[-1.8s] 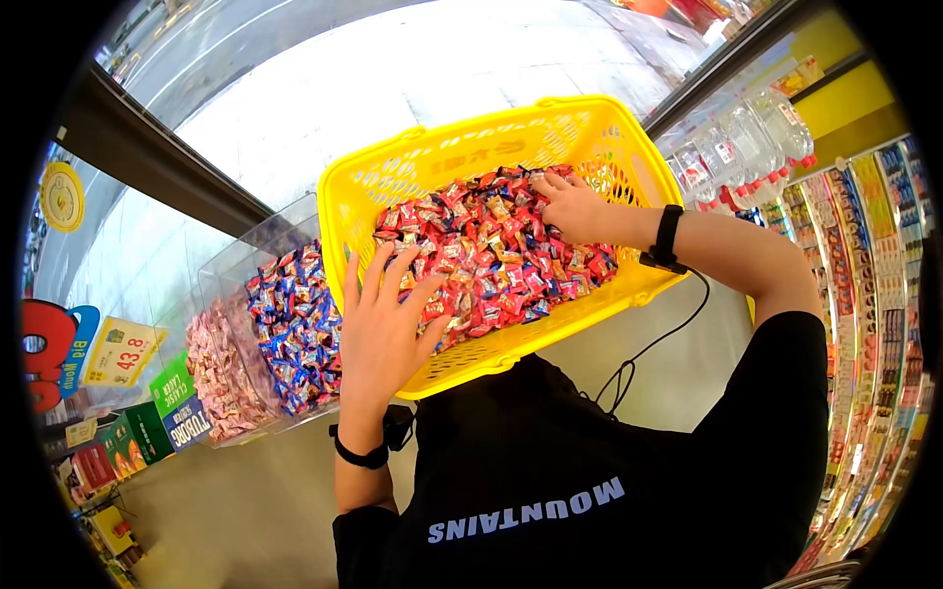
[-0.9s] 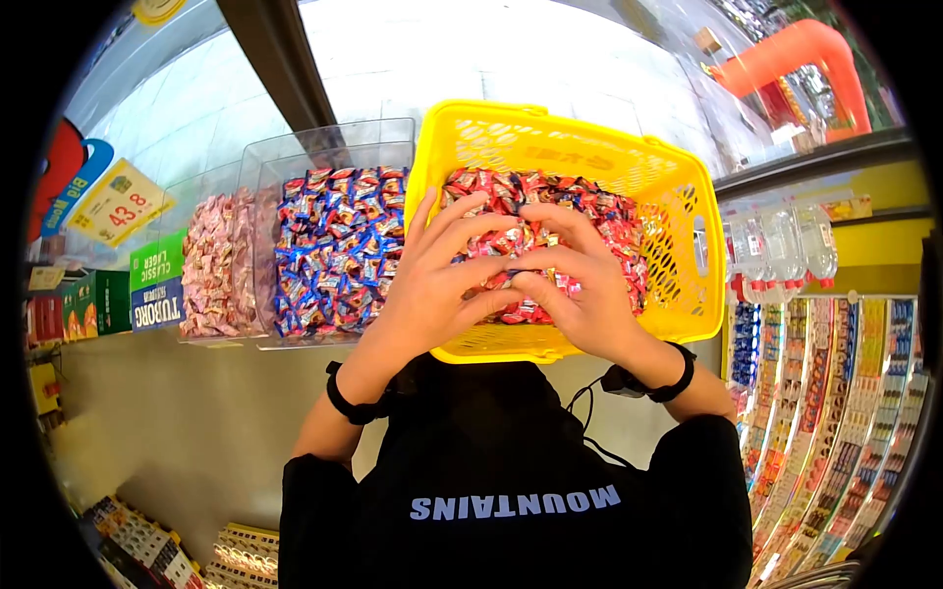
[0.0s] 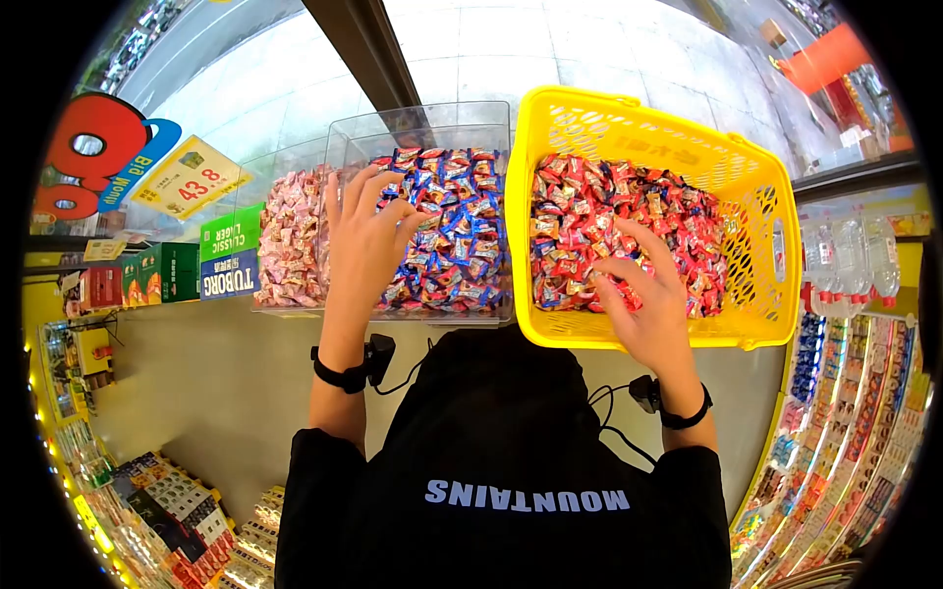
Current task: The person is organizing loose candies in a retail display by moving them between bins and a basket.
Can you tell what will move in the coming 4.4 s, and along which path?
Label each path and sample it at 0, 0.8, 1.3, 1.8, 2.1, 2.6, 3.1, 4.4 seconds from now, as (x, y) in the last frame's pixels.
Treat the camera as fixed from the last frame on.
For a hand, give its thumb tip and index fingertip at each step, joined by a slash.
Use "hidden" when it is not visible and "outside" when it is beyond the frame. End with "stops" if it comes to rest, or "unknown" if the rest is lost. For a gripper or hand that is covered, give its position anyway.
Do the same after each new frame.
left hand: (421, 217)/(406, 217) (594, 272)/(610, 243) (703, 220)/(731, 204) (676, 247)/(681, 234) (694, 243)/(688, 231) (739, 284)/(744, 276) (720, 300)/(729, 289) (403, 286)/(400, 257)
right hand: (602, 283)/(602, 267) (629, 299)/(650, 269) (747, 289)/(757, 275) (747, 291)/(758, 280) (746, 292)/(756, 277) (736, 303)/(755, 279) (742, 305)/(753, 295) (678, 294)/(685, 272)

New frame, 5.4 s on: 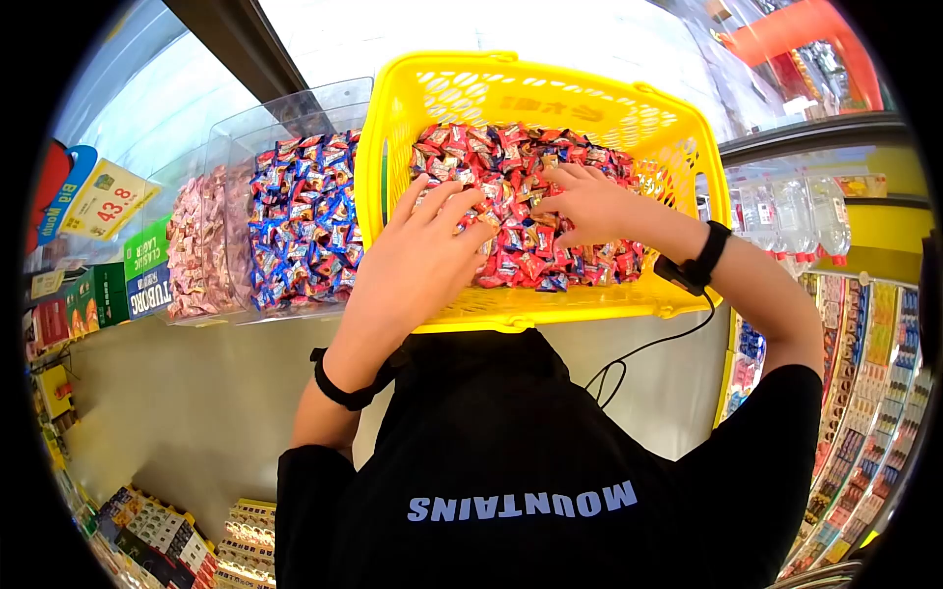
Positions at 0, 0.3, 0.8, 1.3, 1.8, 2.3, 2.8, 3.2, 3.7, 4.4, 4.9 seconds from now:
blue and red wrapped candy: hidden hidden (508, 261) (514, 281) (510, 267) (510, 268) (491, 271) (310, 199) hidden hidden hidden
left hand: (477, 255)/(483, 230) (480, 253)/(485, 227) (497, 270)/(498, 222) (500, 301)/(501, 273) (492, 282)/(493, 256) (492, 277)/(495, 252) (477, 285)/(466, 257) (293, 207)/(284, 203) (298, 206)/(292, 184) (653, 142)/(678, 119) (564, 163)/(569, 159)
right hand: (563, 247)/(544, 215) (538, 246)/(530, 221) (528, 257)/(524, 226) (536, 292)/(531, 270) (516, 282)/(524, 265) (522, 288)/(529, 250) (505, 281)/(508, 265) (479, 276)/(479, 240) (472, 272)/(471, 243) (683, 263)/(693, 244) (673, 266)/(682, 246)

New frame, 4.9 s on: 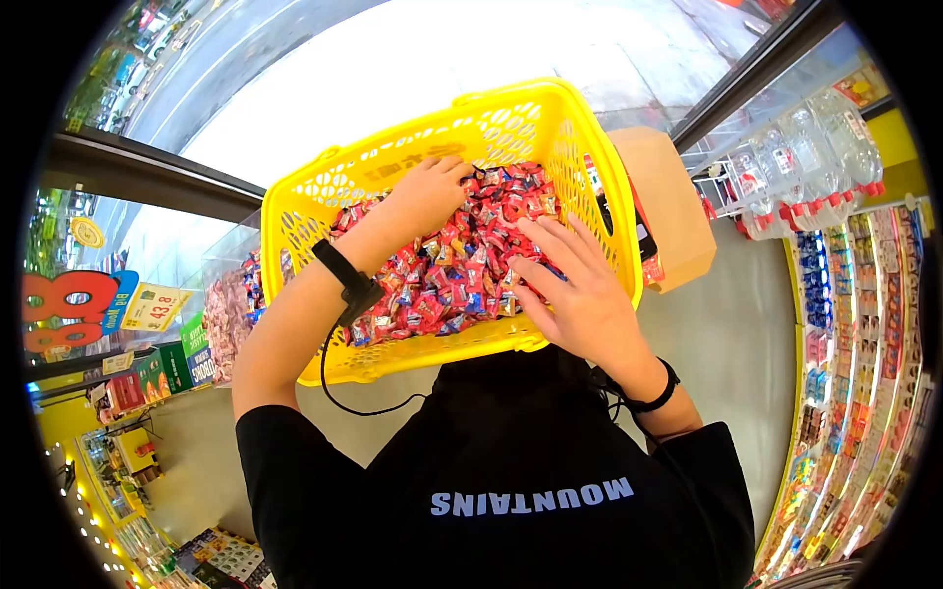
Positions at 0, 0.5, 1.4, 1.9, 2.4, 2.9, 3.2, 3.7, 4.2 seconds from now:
blue and red wrapped candy: hidden hidden (517, 293) (389, 354) (302, 361) (272, 357) hidden hidden hidden
left hand: (447, 205)/(455, 197) (461, 224)/(461, 209) (499, 300)/(500, 283) (369, 364)/(362, 348) (291, 373)/(278, 366) (271, 362)/(261, 356) (250, 351)/(246, 350) (307, 330)/(293, 306) (310, 322)/(303, 319)
right hand: (521, 290)/(522, 265) (526, 282)/(524, 257) (516, 306)/(514, 273) (408, 364)/(406, 341) (324, 360)/(319, 350) (323, 362)/(311, 346) (318, 363)/(305, 350) (343, 375)/(324, 364) (381, 305)/(375, 292)

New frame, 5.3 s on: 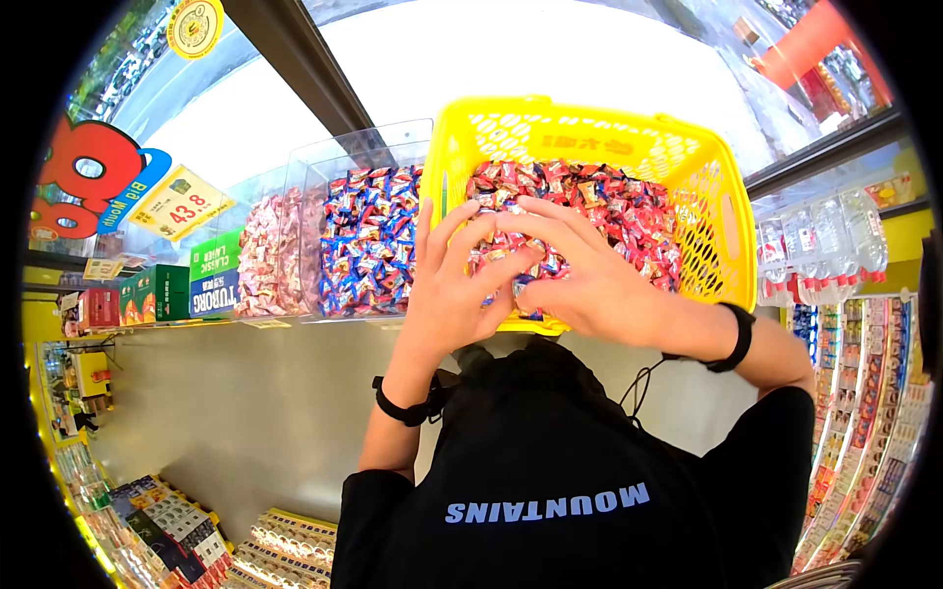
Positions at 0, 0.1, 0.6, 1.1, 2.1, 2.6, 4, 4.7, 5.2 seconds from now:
blue and red wrapped candy: (523, 299) (528, 312) (515, 302) (389, 293) hidden hidden hidden hidden hidden
blue and red wrapped candy: hidden hidden hidden hidden hidden hidden (598, 254) (541, 282) (478, 256)
left hand: (500, 278)/(529, 258) (503, 291)/(533, 276) (499, 314)/(497, 295) (377, 291)/(362, 294) (521, 265)/(520, 245) (515, 258)/(518, 241) (508, 257)/(519, 241) (527, 292)/(520, 271) (466, 264)/(451, 257)
right hand: (534, 310)/(521, 305) (538, 312)/(529, 305) (543, 304)/(537, 289) (541, 294)/(530, 275) (652, 266)/(640, 253) (671, 289)/(654, 265) (617, 256)/(606, 248) (553, 293)/(556, 276) (549, 289)/(547, 263)

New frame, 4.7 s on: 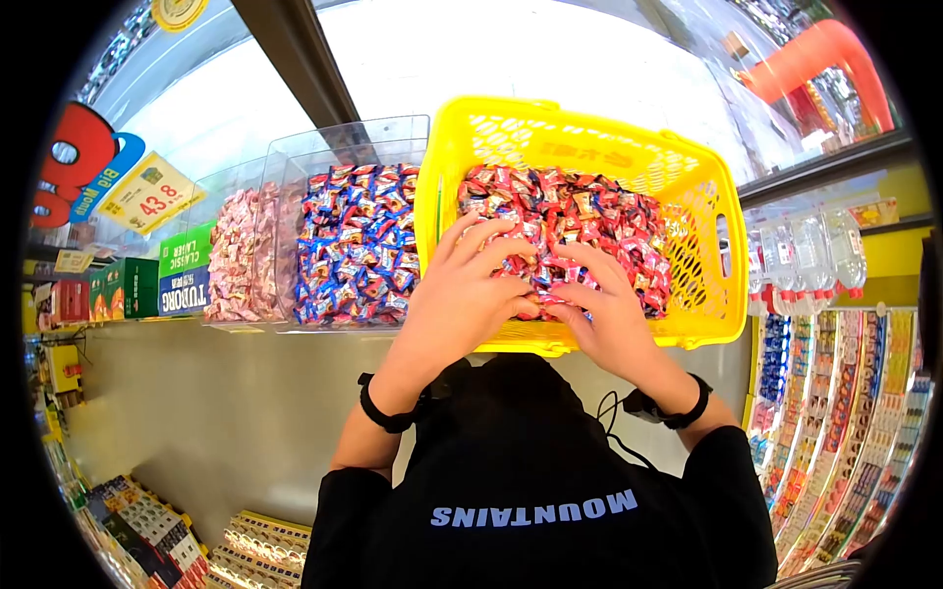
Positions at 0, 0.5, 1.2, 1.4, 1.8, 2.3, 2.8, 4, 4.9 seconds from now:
blue and red wrapped candy: (542, 300) (481, 274) hidden hidden hidden hidden hidden hidden hidden
left hand: (527, 311)/(522, 289) (466, 281)/(451, 273) (351, 287)/(344, 254) (406, 290)/(411, 252) (565, 212)/(620, 172) (601, 212)/(606, 202) (601, 210)/(599, 207) (517, 308)/(518, 289) (353, 246)/(339, 233)
right hand: (553, 311)/(557, 295) (548, 308)/(549, 281) (558, 296)/(559, 281) (563, 297)/(560, 280) (660, 296)/(663, 277) (678, 296)/(685, 280) (677, 297)/(683, 279) (552, 305)/(562, 290) (528, 317)/(540, 293)

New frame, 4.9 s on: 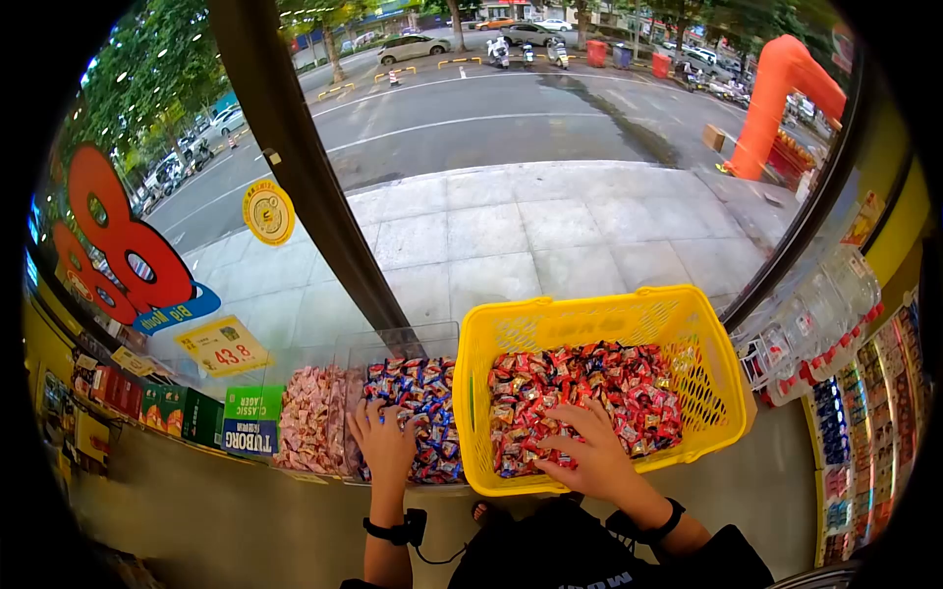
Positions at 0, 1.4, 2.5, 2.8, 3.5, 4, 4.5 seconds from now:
blue and red wrapped candy: hidden hidden (538, 428) (538, 442) (545, 452) stops
left hand: (407, 422)/(397, 412) (534, 444)/(524, 423) (537, 448)/(526, 420) (531, 456)/(527, 437) (539, 460)/(539, 445) stops
right hand: (541, 465)/(547, 446) (602, 397)/(583, 365) (579, 474)/(542, 431) (556, 463)/(538, 429) (549, 461)/(550, 445) stops

